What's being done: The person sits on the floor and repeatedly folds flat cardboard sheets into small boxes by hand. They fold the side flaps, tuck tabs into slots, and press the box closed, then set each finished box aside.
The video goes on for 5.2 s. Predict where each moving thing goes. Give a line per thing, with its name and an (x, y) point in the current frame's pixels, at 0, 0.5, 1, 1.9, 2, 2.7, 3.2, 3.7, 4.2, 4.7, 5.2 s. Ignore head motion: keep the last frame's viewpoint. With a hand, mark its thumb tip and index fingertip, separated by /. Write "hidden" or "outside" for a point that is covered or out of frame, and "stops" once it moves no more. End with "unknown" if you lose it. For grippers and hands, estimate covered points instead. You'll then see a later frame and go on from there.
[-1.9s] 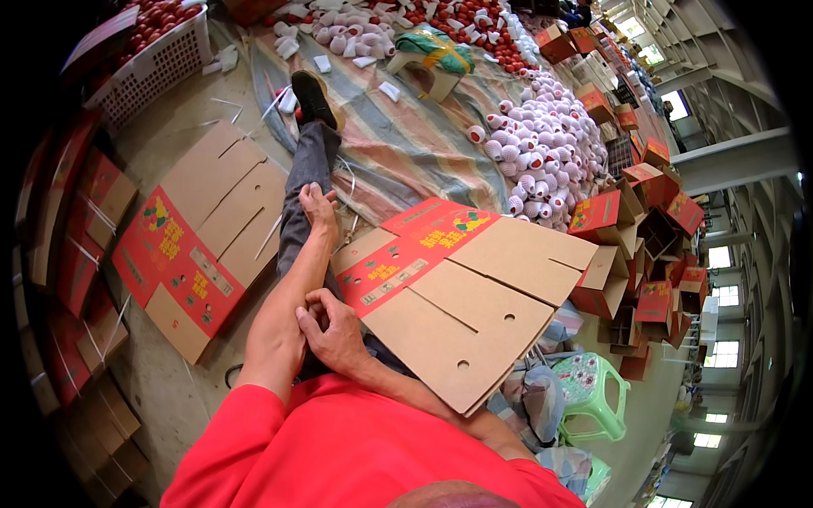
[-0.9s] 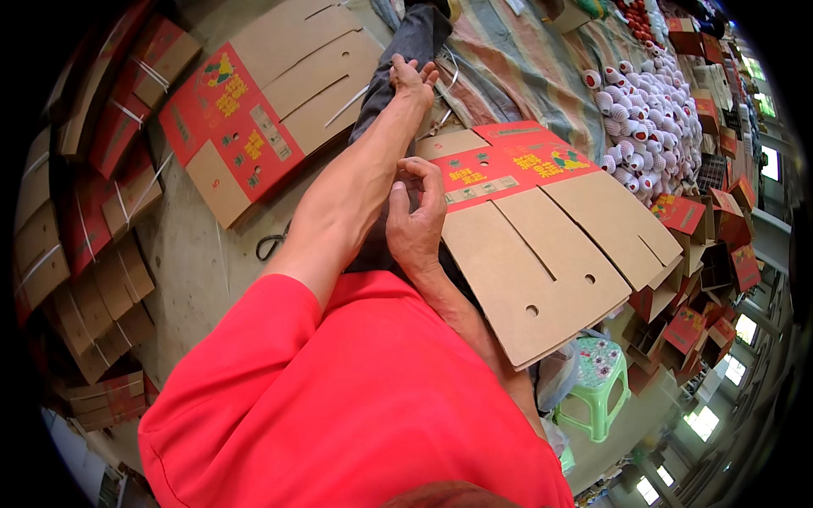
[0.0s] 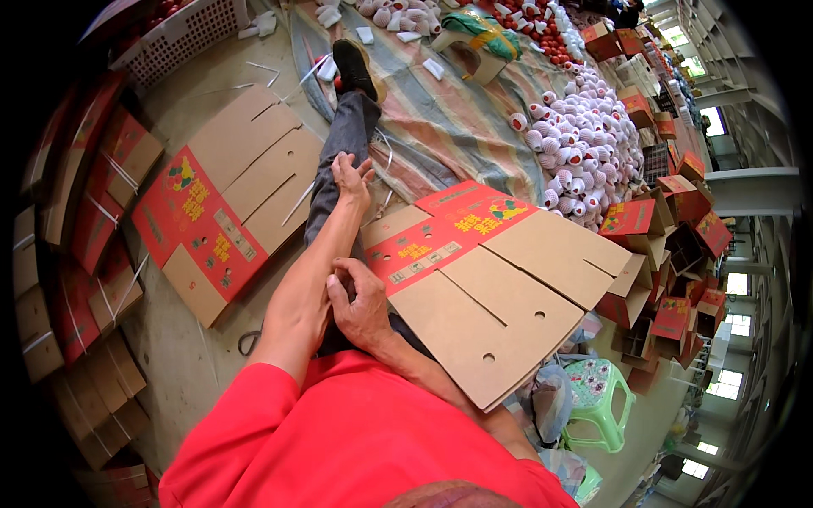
left hand: (338, 153)/(342, 152) (344, 154)/(347, 153) (349, 155)/(348, 155) (350, 155)/(348, 155) (350, 155)/(348, 155) (351, 156)/(350, 155) (353, 157)/(352, 156) (356, 159)/(353, 157) (381, 180)/(379, 173) (520, 377)/(552, 323) (508, 360)/(550, 343)
right hand: (333, 279)/(337, 268) (328, 284)/(338, 267) (329, 280)/(340, 269) (330, 277)/(339, 268) (329, 278)/(339, 268) (329, 276)/(339, 264) (328, 277)/(337, 268) (327, 278)/(337, 266) (376, 357)/(372, 330) (594, 316)/(584, 303) (619, 262)/(607, 242)

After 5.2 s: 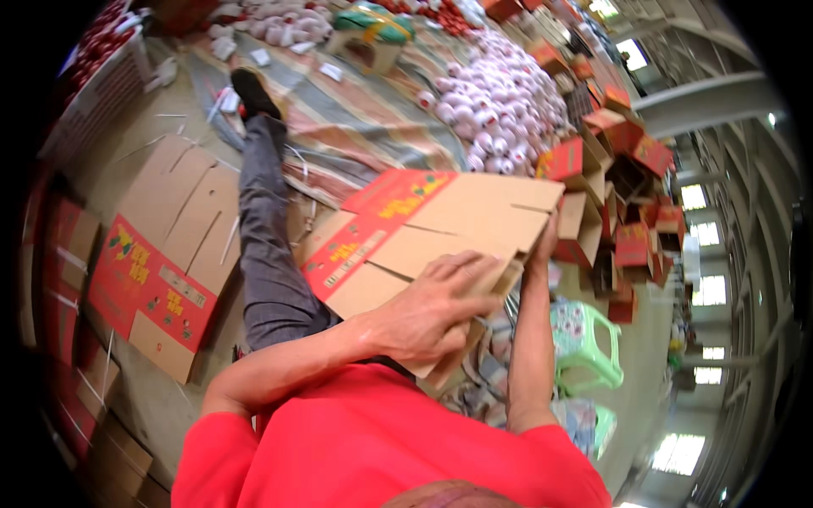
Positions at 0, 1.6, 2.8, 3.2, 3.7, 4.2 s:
red and brown cardboard box: (426, 248) (427, 228) (417, 225) (414, 227) (408, 235) (408, 233)
left hand: (457, 329)/(494, 301) (427, 232)/(409, 207) (462, 237)/(441, 216) (469, 242)/(442, 221) (422, 274)/(441, 239) (401, 274)/(422, 238)
right hand: (553, 204)/(537, 188) (523, 176)/(492, 171) (468, 184)/(458, 186) (414, 240)/(402, 211) (417, 236)/(409, 213) (435, 231)/(433, 217)

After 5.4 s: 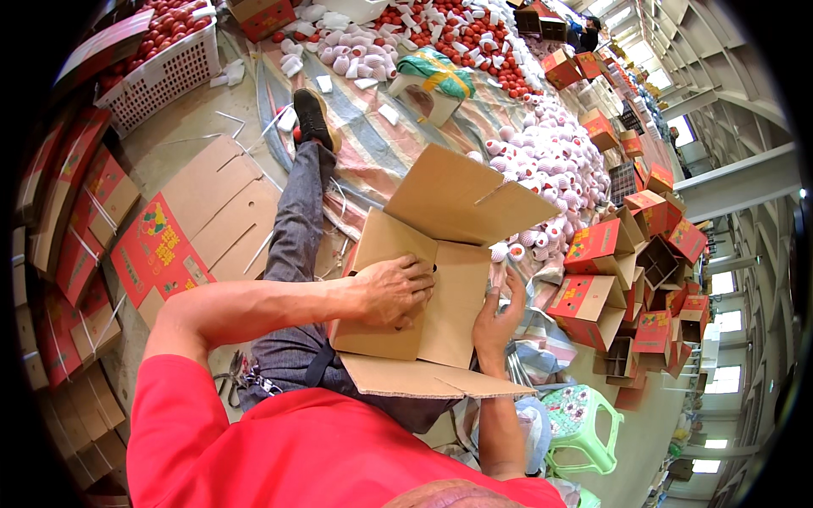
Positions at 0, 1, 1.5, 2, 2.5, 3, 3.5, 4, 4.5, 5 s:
left hand: (408, 321)/(426, 292) (399, 295)/(407, 286) (401, 292)/(407, 284) (395, 303)/(410, 286) (400, 294)/(407, 285) (402, 294)/(409, 285) (403, 293)/(406, 285) (400, 295)/(405, 287) (408, 276)/(408, 267) (395, 235)/(392, 215)
right hand: (490, 291)/(498, 275) (471, 301)/(475, 306) (494, 291)/(521, 280) (457, 291)/(459, 280) (456, 290)/(458, 280) (455, 290)/(459, 280) (456, 290)/(458, 280) (456, 290)/(459, 279) (456, 290)/(459, 279) (448, 290)/(470, 270)

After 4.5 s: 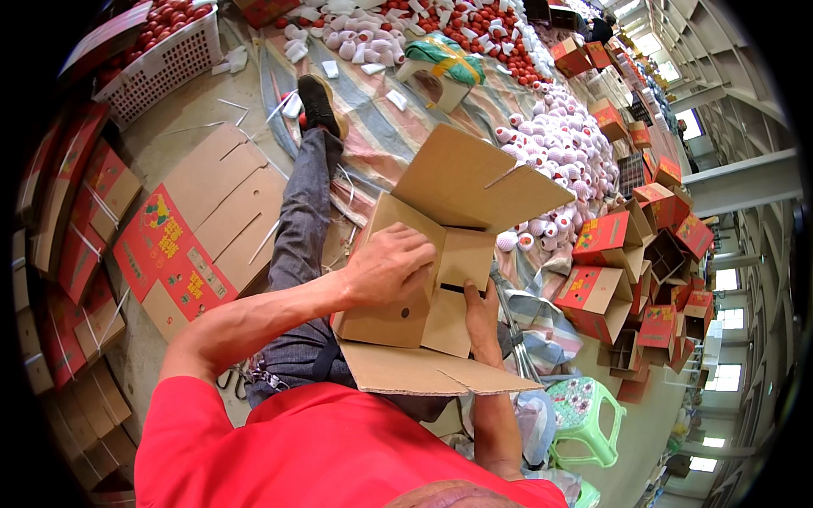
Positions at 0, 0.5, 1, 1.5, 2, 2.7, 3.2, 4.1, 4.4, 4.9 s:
red and brown cardboard box: (429, 278) (429, 279) (417, 276) (413, 279) (412, 277) (416, 275) (428, 287) (418, 275) (419, 276) (426, 274)
left hand: (421, 269)/(421, 260) (407, 227)/(405, 206) (453, 281)/(453, 250) (442, 290)/(447, 261) (386, 291)/(389, 251) (379, 277)/(363, 232) (390, 271)/(380, 229) (386, 257)/(383, 229) stops
right hand: (467, 282)/(470, 270) (459, 282)/(482, 261) (417, 296)/(430, 256) (411, 306)/(414, 270) (411, 301)/(419, 272) (446, 263)/(463, 258) (459, 292)/(459, 288) (449, 288)/(454, 285) (450, 288)/(454, 283) (459, 287)/(465, 282)

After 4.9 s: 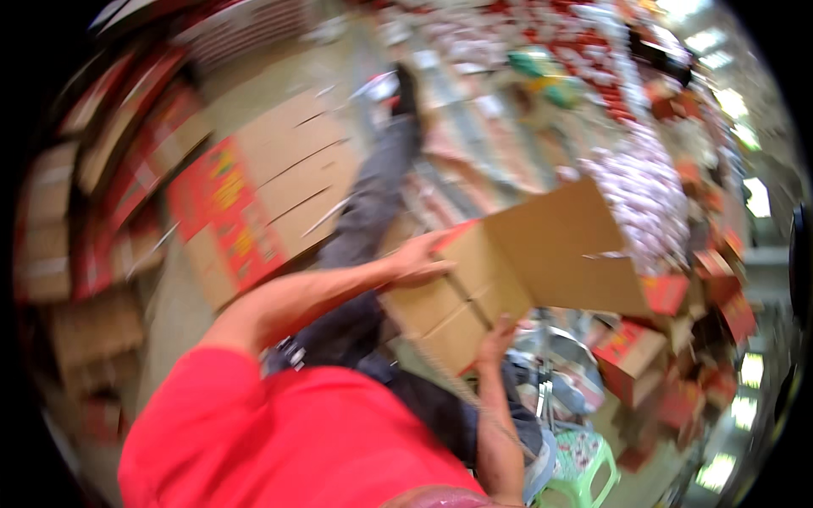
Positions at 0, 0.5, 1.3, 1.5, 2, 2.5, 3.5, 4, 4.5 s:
left hand: (447, 270)/(451, 238) (443, 269)/(445, 238) (441, 269)/(441, 241) (443, 268)/(444, 238) (442, 268)/(443, 241) (437, 277)/(438, 249) (440, 275)/(441, 248) unknown

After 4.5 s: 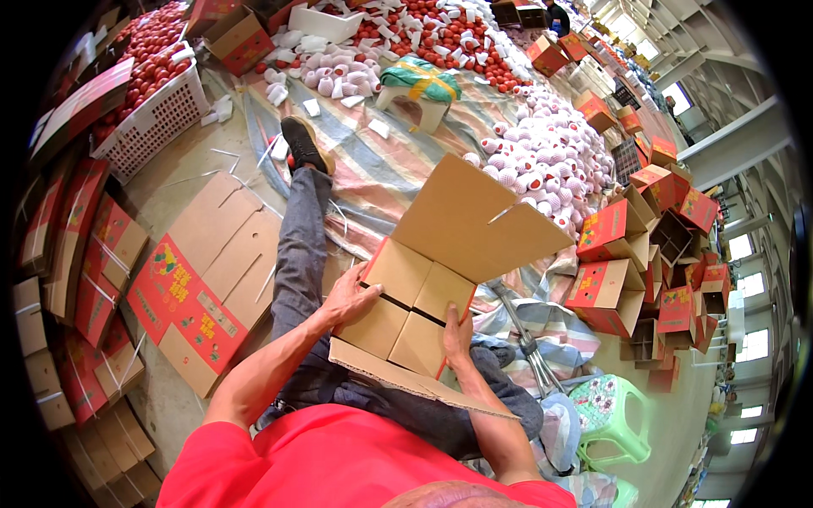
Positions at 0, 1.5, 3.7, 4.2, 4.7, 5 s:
red and brown cardboard box: (417, 302) (425, 299) (432, 325) stops
left hand: (377, 287)/(370, 263) (362, 321)/(367, 274) (412, 291)/(414, 272) (410, 277)/(410, 264) (417, 284)/(412, 249) (407, 288)/(398, 259)
right hand: (453, 305)/(451, 302) (463, 313)/(473, 302) (449, 369)/(461, 352) (472, 350)/(487, 336) (468, 343)/(471, 342) (470, 340)/(465, 334)

